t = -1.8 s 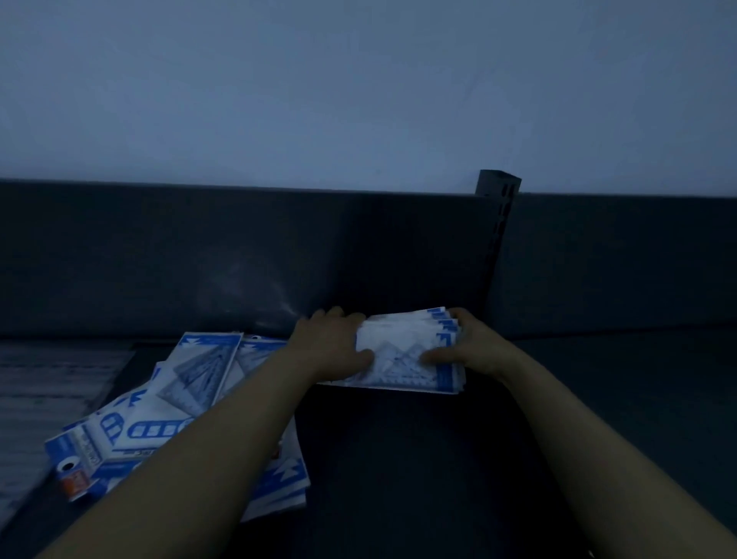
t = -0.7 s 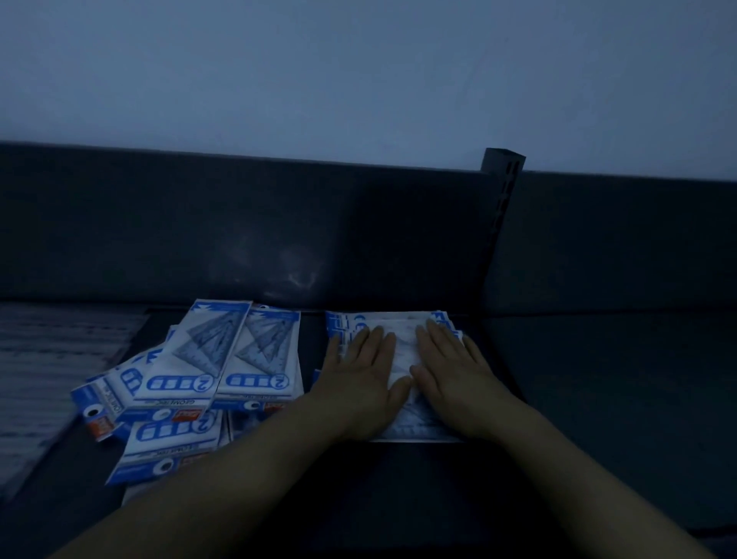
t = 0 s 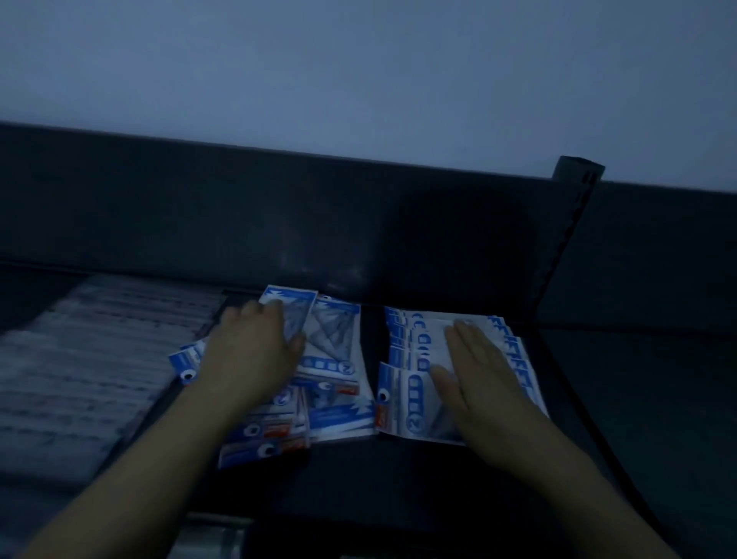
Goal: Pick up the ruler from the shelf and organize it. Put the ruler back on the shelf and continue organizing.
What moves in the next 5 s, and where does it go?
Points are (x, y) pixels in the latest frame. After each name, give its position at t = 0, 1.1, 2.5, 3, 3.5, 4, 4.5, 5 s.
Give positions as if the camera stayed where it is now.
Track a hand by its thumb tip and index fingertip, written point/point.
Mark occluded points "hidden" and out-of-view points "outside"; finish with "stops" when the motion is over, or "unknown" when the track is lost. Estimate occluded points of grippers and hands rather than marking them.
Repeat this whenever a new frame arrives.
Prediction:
blue-and-white triangle ruler pack: (286, 317) (249, 314) hidden hidden hidden hidden hidden hidden
blue-and-white triangle ruler pack: (329, 343) (314, 326) (141, 320) (155, 364) (184, 323) (143, 300) (152, 306) hidden
blue-and-white triangle ruler pack: (271, 409) (271, 409) (256, 369) (257, 363) (254, 361) (198, 325) (204, 339) (177, 328)
blue-and-white triangle ruler pack: hidden (332, 421) (332, 421) (332, 421) (332, 421) (313, 371) (301, 374) (211, 341)
left hand: (305, 329)/(282, 308) (214, 317)/(208, 302) (142, 306)/(145, 296) (151, 316)/(171, 323) (187, 329)/(196, 317) (170, 336)/(182, 328) (186, 339)/(193, 321) (190, 354)/(190, 328)
right hand: (433, 366)/(448, 318) (325, 301)/(319, 321) (241, 387)/(269, 380) (276, 346)/(268, 343) (278, 339)/(297, 322) (303, 375)/(333, 353) (303, 356)/(314, 362) (275, 332)/(282, 339)

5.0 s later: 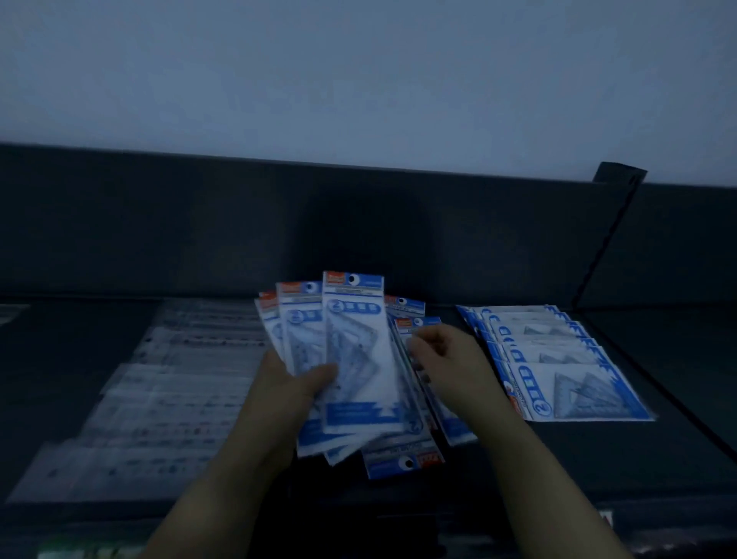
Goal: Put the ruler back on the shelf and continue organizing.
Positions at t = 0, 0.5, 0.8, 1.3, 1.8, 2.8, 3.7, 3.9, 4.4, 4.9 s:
blue-and-white triangle ruler pack: (304, 343) (262, 344) (261, 343) hidden hidden hidden hidden hidden hidden hidden
blue-and-white triangle ruler pack: (359, 352) (309, 364) (307, 369) (318, 312) (351, 323) hidden hidden hidden hidden hidden
blue-and-white triangle ruler pack: (403, 440) (382, 392) (416, 356) (368, 338) (384, 364) (343, 355) hidden hidden hidden hidden
blue-and-white triangle ruler pack: (449, 417) (449, 417) (449, 417) (449, 417) (449, 417) (429, 396) (300, 338) (289, 338) (300, 350) (337, 314)
blue-and-white triangle ruler pack: hidden hidden (369, 388) (369, 388) (369, 388) (369, 388) (369, 388) (353, 363) (379, 341) (376, 344)
left hand: (335, 367)/(318, 342) (284, 372)/(278, 348) (280, 377)/(289, 353) (315, 340)/(305, 327) (357, 354)/(353, 342) (328, 359)/(315, 341) (289, 347)/(272, 326) (276, 346)/(256, 327) (284, 355)/(264, 333) (328, 344)/(319, 323)
right hand: (406, 338)/(408, 343) (383, 391)/(424, 387) (424, 337)/(422, 344) (419, 325)/(419, 324) (410, 339)/(410, 327) (417, 395)/(452, 390) (384, 346)/(409, 340) (355, 368)/(394, 357) (392, 343)/(392, 337) (430, 306)/(426, 299)

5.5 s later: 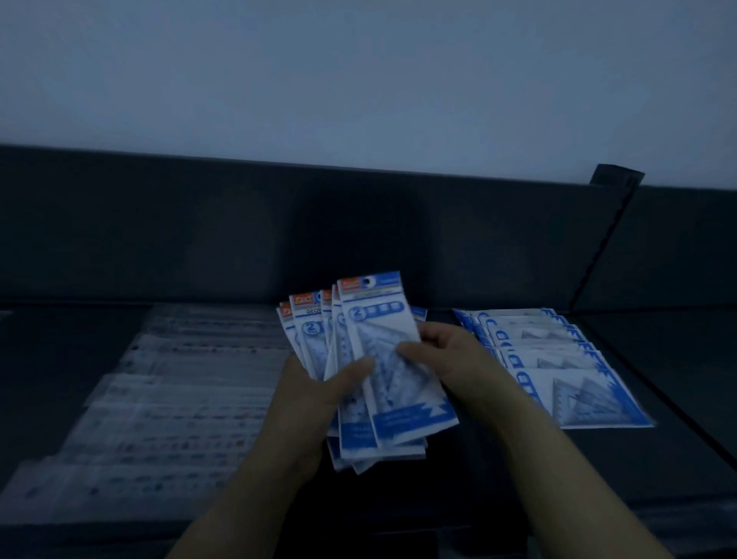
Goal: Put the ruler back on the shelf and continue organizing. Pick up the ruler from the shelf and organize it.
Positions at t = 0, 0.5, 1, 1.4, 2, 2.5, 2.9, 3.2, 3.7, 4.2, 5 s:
blue-and-white triangle ruler pack: (394, 357) (392, 356) (432, 420) (504, 409) (604, 458) (615, 468) (630, 457) stops
blue-and-white triangle ruler pack: hidden hidden (390, 364) (390, 364) (390, 364) (390, 364) (390, 364) (390, 364) (397, 368) (338, 321) (303, 366)
left hand: (370, 360)/(350, 334) (390, 357)/(365, 330) (387, 422)/(380, 368) (451, 402)/(440, 352) (572, 401)/(543, 338) (583, 442)/(527, 377) (585, 424)/(529, 364) (528, 389)/(480, 348) (384, 374)/(373, 372) (352, 337)/(345, 320) (288, 356)/(300, 359)
right hand: (396, 347)/(391, 344) (423, 395)/(413, 349) (467, 434)/(475, 383) (538, 419)/(550, 363) (600, 404)/(582, 351) (625, 439)/(605, 372) (648, 424)/(622, 354) (588, 397)/(574, 342) (440, 360)/(440, 310) (373, 358)/(361, 353) (356, 360)/(383, 331)

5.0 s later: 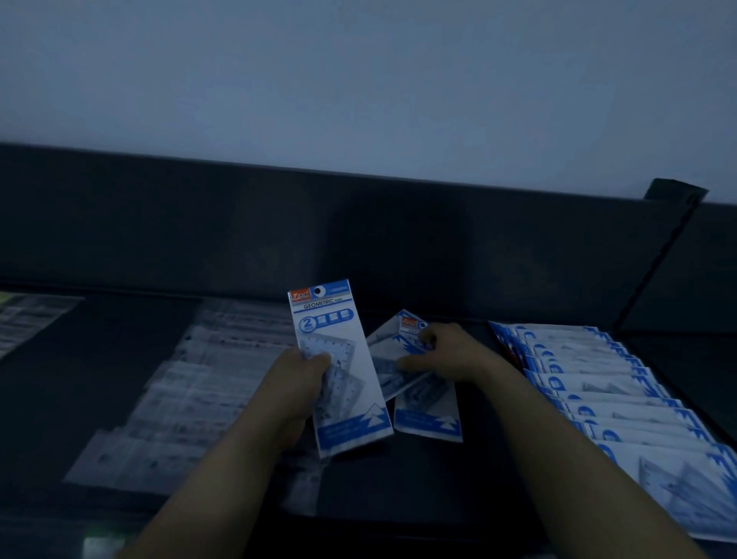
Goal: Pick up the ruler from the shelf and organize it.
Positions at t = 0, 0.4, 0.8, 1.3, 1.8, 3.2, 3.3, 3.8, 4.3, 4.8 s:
blue-and-white triangle ruler pack: (339, 367) (328, 354) (350, 350) (285, 281) hidden hidden hidden hidden hidden hidden
blue-and-white triangle ruler pack: (389, 363) (407, 379) (430, 318) (330, 351) (320, 351) hidden hidden hidden hidden hidden
blue-and-white triangle ruler pack: (427, 394) (427, 394) (427, 394) (431, 383) (451, 387) (320, 358) (334, 365) hidden hidden hidden
blue-and-white triangle ruler pack: hidden (394, 337) (394, 337) (394, 337) (394, 337) (419, 347) (397, 356) (478, 385) (662, 471) (646, 477)
left hand: (327, 356)/(338, 360) (316, 345)/(327, 344) (356, 328)/(358, 321) (326, 332)/(322, 317) (320, 344)/(324, 332) (322, 356)/(328, 327) (354, 350)/(359, 324) (452, 360)/(430, 336) (636, 476)/(623, 451) (642, 488)/(590, 425)
right hand: (391, 365)/(417, 338) (425, 355)/(425, 350) (465, 315)/(462, 317) (401, 389)/(451, 368) (425, 388)/(448, 370) (421, 334)/(413, 345) (400, 343)/(392, 355) (506, 415)/(489, 384) (708, 488)/(669, 453) (702, 492)/(647, 415)

